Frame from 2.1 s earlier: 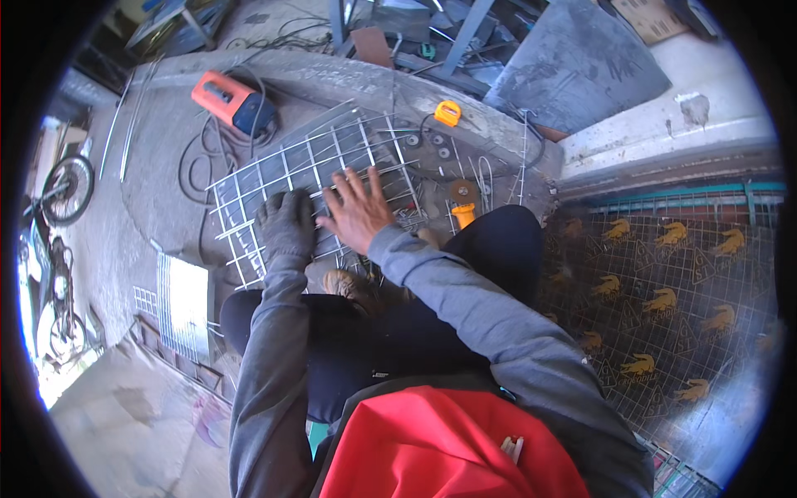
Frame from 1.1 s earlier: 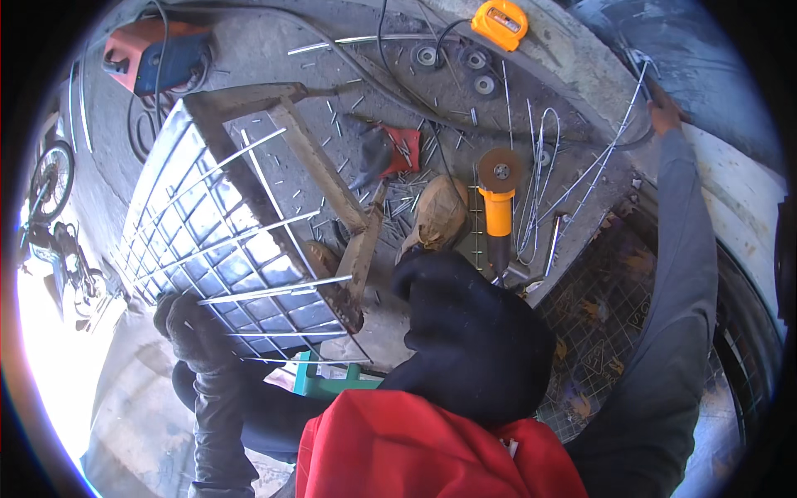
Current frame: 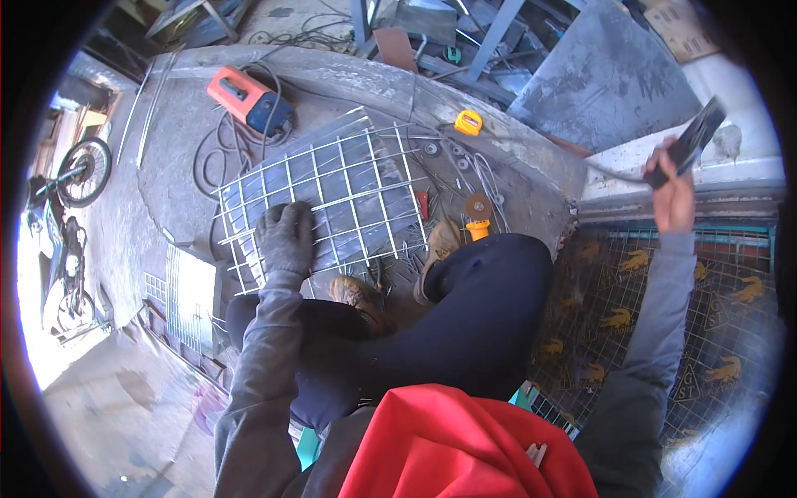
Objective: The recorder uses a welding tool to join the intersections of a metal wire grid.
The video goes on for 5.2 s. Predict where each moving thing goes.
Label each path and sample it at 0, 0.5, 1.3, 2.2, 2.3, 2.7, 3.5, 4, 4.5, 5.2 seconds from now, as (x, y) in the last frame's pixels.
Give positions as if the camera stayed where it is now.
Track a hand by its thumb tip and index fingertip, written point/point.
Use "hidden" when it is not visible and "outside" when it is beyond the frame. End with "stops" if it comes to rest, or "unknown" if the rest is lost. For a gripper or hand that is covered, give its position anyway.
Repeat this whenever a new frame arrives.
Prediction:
metal wire grid: (321, 202) (316, 209) stops
black welding electrode holder: (686, 144) (563, 157) (391, 227) (383, 224) stops
right hand: (663, 153)/(659, 140) (546, 186)/(548, 173) (400, 253)/(404, 226) (393, 251)/(399, 225) stops

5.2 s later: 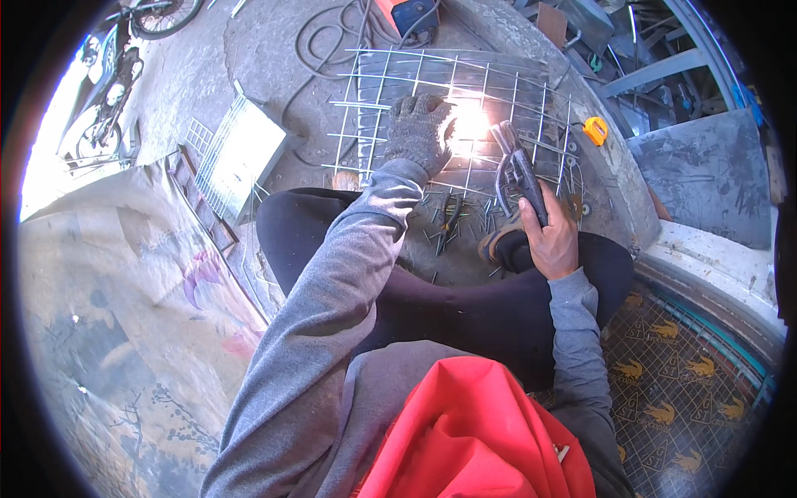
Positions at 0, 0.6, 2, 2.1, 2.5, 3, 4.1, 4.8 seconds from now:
metal wire grid: (448, 120) (448, 119) (444, 119) (444, 118) (445, 120) (452, 123) (462, 122) (465, 121)
black welding electrode holder: (523, 173) (534, 169) (524, 176) (525, 176) (545, 166) (613, 183) (619, 192) (612, 176)
left hand: (454, 129)/(453, 110) (458, 125)/(456, 114) (440, 120)/(434, 101) (438, 117)/(433, 98) (447, 114)/(449, 98) (441, 114)/(444, 98) (523, 223)/(531, 201) (494, 224)/(502, 211)
right hand: (524, 203)/(536, 181) (532, 200)/(542, 179) (522, 202)/(537, 180) (522, 204)/(536, 182) (538, 196)/(548, 178) (600, 202)/(593, 208) (606, 206)/(596, 213) (597, 191)/(589, 197)

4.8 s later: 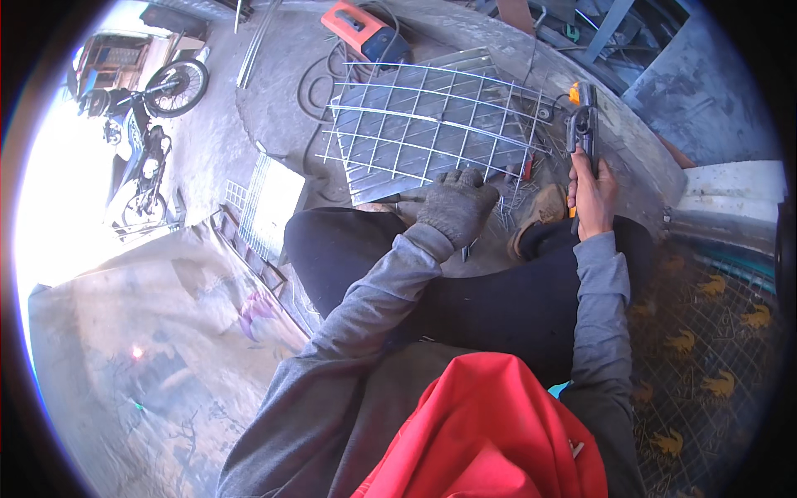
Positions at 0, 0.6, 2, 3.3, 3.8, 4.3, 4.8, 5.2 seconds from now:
black welding electrode holder: (587, 129) (593, 133) (583, 133) (535, 133) stops
left hand: (488, 212)/(493, 199) (513, 211)/(485, 195) (466, 214)/(482, 184) (448, 217)/(430, 201) (465, 220)/(441, 194) (463, 218)/(448, 195) (465, 216)/(450, 192) (453, 215)/(429, 201)
right hand: (575, 149)/(573, 159) (582, 150)/(578, 159) (570, 154)/(570, 167) (522, 170)/(537, 163) stops

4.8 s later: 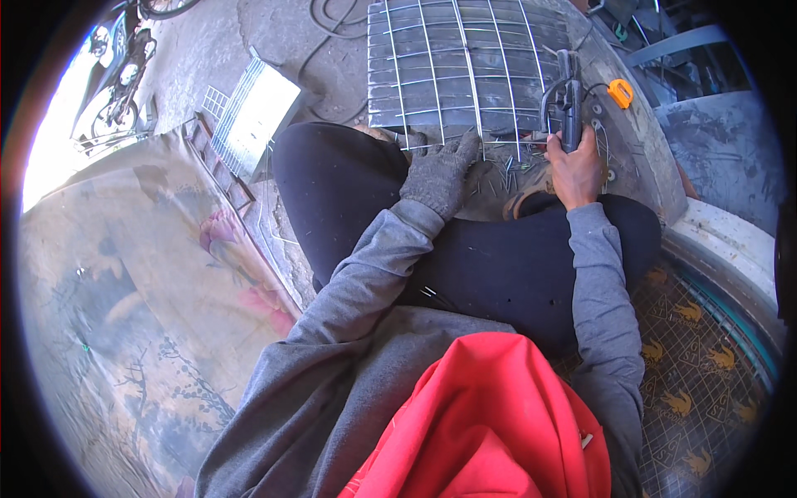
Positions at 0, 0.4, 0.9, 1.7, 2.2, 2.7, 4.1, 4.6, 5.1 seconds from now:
black welding electrode holder: (570, 102) (574, 105) (569, 105) (543, 142) (535, 148) (534, 149) (530, 147) (530, 149) (547, 142)
left hand: (486, 167)/(476, 138) (479, 163)/(451, 140) (490, 172)/(460, 137) (487, 159)/(467, 133) (487, 160)/(467, 133) (485, 160)/(468, 134) (486, 157)/(465, 132) (463, 148)/(437, 123) (488, 160)/(470, 133)
right hand: (552, 135)/(566, 135) (554, 137)/(569, 135) (551, 136)/(564, 135) (542, 171)/(551, 160) (538, 176)/(546, 165) (535, 178)/(544, 167) (533, 175)/(542, 165) (532, 178)/(543, 159) (546, 171)/(550, 162)

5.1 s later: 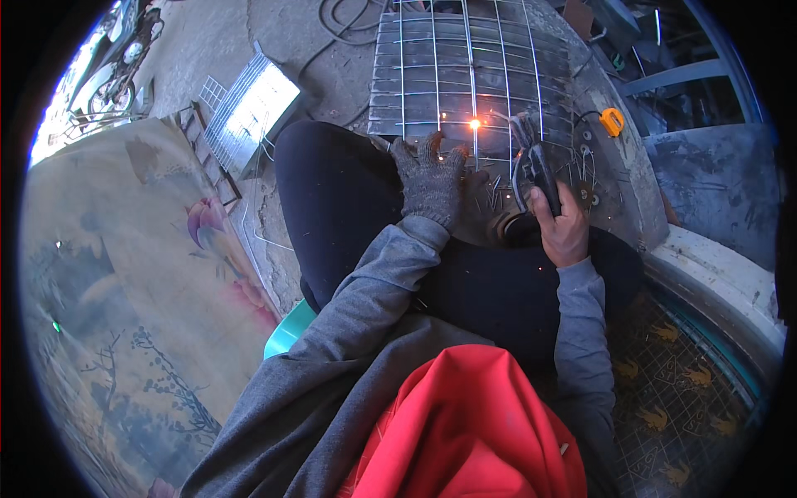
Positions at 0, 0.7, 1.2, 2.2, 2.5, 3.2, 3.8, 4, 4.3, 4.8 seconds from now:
black welding electrode holder: (538, 164) (560, 151) (573, 139) (563, 142) stops
left hand: (479, 178)/(465, 150) (476, 178)/(453, 147) (457, 153)/(465, 167) (477, 159)/(479, 170) (478, 159)/(480, 171) (477, 158)/(483, 171) (462, 165)/(459, 174) (427, 146)/(386, 133) (448, 155)/(394, 133) (450, 158)/(403, 147)
right hand: (535, 192)/(539, 183) (547, 180)/(552, 179) (549, 164)/(564, 166) (545, 170)/(560, 164) stops

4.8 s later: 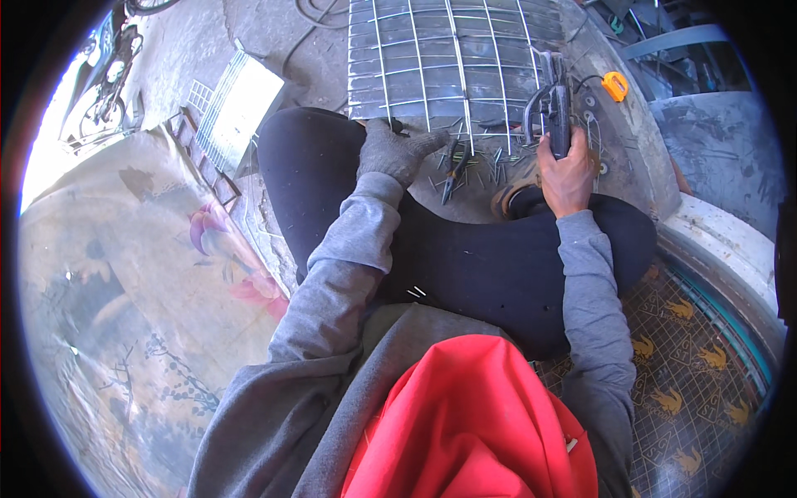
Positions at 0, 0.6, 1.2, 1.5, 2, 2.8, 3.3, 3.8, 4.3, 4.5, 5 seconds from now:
black welding electrode holder: (559, 106) (559, 107) (547, 156) (543, 173) (534, 170) (531, 177) (532, 179) (541, 171) (534, 174) stops
left hand: (442, 135)/(393, 128) (443, 138)/(404, 134) (438, 137)/(416, 136) (439, 140)/(417, 141) (450, 141)/(414, 145) (455, 141)/(417, 146) (463, 131)/(424, 135) (445, 139)/(407, 138) (450, 141)/(414, 147) stops
right hand: (544, 139)/(560, 129) (544, 139)/(558, 130) (544, 182)/(555, 172) (543, 200)/(550, 189) (536, 198)/(544, 188) (535, 204)/(543, 195) (533, 207)/(545, 194) (542, 199)/(545, 188) (535, 201)/(543, 190) stops

